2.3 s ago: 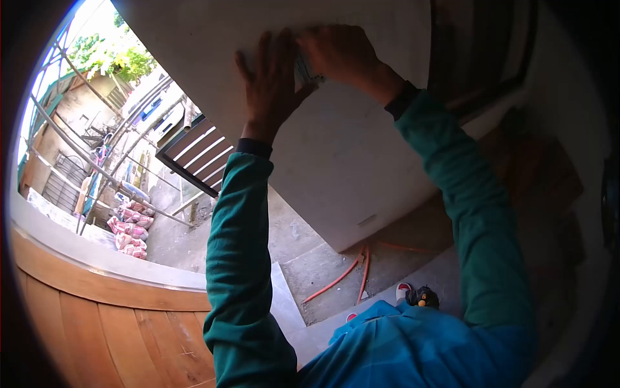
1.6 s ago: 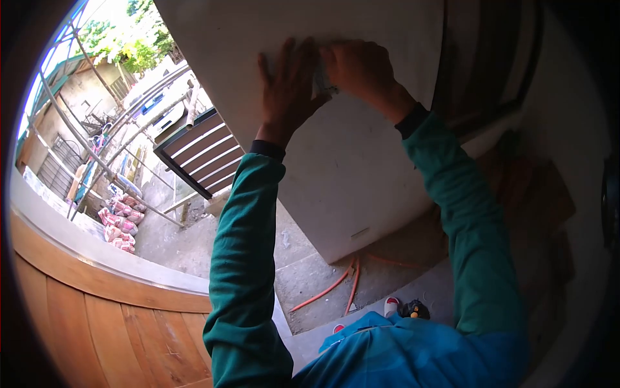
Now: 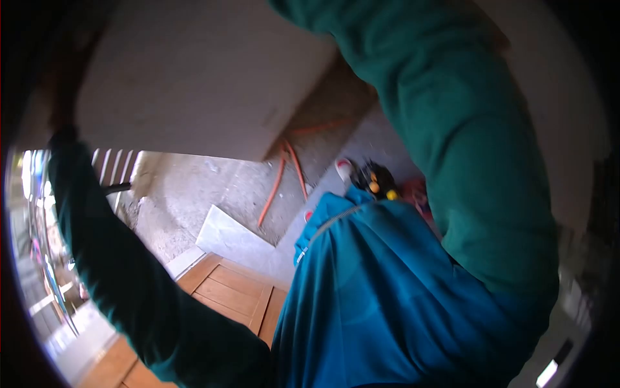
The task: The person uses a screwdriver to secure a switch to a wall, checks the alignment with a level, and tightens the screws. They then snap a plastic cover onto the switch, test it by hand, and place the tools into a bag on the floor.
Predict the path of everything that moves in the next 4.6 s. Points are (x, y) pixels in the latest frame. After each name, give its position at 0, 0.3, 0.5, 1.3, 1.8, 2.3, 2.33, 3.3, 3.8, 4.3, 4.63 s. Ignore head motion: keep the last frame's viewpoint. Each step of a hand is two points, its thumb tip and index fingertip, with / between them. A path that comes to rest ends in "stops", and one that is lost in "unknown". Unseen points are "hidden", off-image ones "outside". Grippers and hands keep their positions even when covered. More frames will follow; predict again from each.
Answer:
black and yellow screwdriver: (391, 194) (391, 194) (391, 194) (400, 148) (407, 77) (197, 8) (195, 7) (168, 5) (179, 5) stops

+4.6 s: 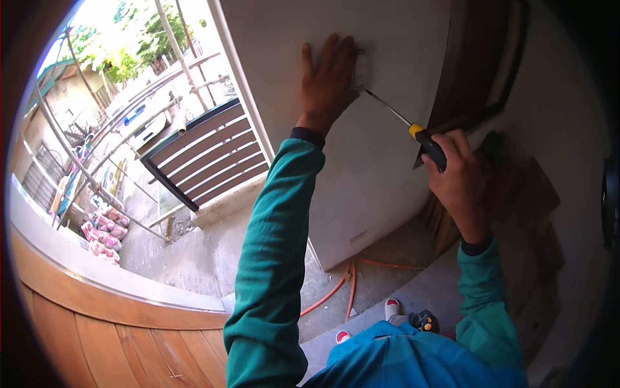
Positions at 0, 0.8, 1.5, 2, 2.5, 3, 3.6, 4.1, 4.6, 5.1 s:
right hand: (428, 157)/(438, 137) (425, 158)/(435, 140) (430, 158)/(439, 139) (427, 156)/(438, 137) (426, 159)/(438, 139) (430, 161)/(438, 139) (423, 156)/(435, 137) (423, 155)/(434, 137) (434, 150)/(447, 133) (437, 143)/(446, 129)

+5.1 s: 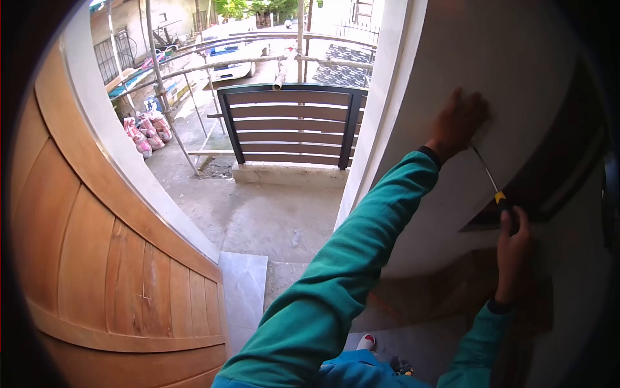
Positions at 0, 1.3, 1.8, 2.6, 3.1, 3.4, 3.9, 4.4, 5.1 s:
black and yellow screwdriver: (501, 199) (497, 196) (498, 194) (497, 193) (498, 194) (497, 193) (500, 192) (499, 190) (499, 186)
left hand: (471, 128)/(485, 110) (463, 134)/(481, 110) (461, 140)/(483, 109) (460, 143)/(480, 110) (461, 141)/(480, 110) (462, 140)/(481, 110) (460, 143)/(482, 109) (459, 142)/(480, 108) (458, 136)/(478, 102)

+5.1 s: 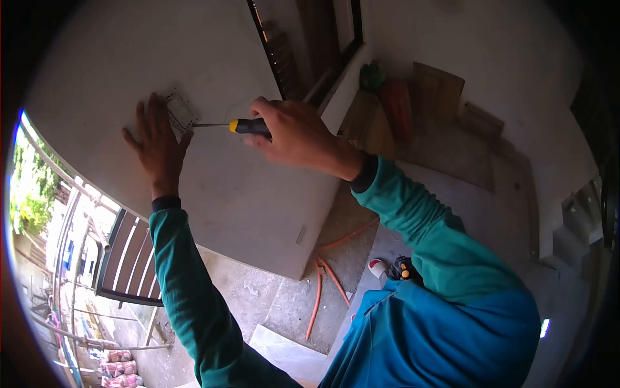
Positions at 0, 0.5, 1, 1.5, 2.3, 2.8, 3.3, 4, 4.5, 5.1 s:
left hand: (188, 134)/(163, 97) (191, 133)/(166, 100) (191, 132)/(164, 98) (181, 133)/(154, 98) (174, 129)/(153, 97) (171, 125)/(158, 88) (169, 137)/(155, 100) (190, 136)/(160, 105) (193, 133)/(167, 101) (189, 137)/(161, 105)
right hand: (258, 139)/(256, 116) (259, 138)/(259, 117) (254, 137)/(262, 119) (250, 141)/(253, 118) (222, 130)/(231, 130) (171, 129)/(157, 101) (174, 134)/(181, 99) (251, 130)/(261, 112) (257, 137)/(263, 118) (249, 138)/(256, 117)

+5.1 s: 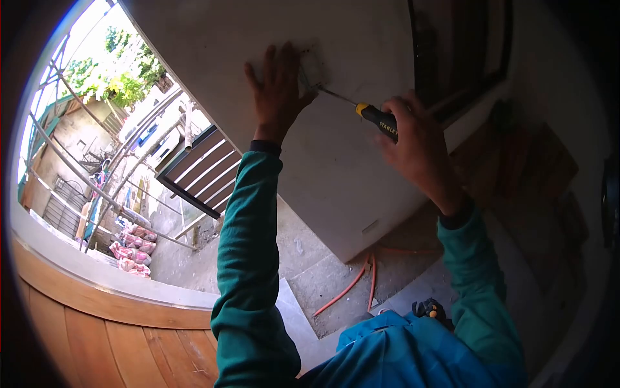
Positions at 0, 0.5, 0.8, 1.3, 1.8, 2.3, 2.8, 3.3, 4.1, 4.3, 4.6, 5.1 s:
black and yellow screwdriver: (363, 111) (367, 110) (369, 114) (370, 112) (369, 116) (366, 114) (366, 113) (367, 116) (375, 121) (375, 119) stops
left hand: (314, 93)/(296, 52) (317, 93)/(299, 51) (320, 95)/(303, 54) (323, 93)/(308, 53) (322, 93)/(307, 51) (319, 93)/(304, 49) (319, 92)/(302, 49) (322, 92)/(303, 49) (324, 92)/(312, 52) stops
right hand: (374, 127)/(390, 111) (379, 126)/(393, 108) (383, 130)/(399, 114) (378, 128)/(398, 116) (381, 135)/(397, 124) (383, 137)/(396, 121) (378, 132)/(397, 119) (375, 134)/(393, 120) (386, 134)/(403, 125) (387, 132)/(406, 122) (386, 131)/(406, 121) (393, 135)/(408, 120)

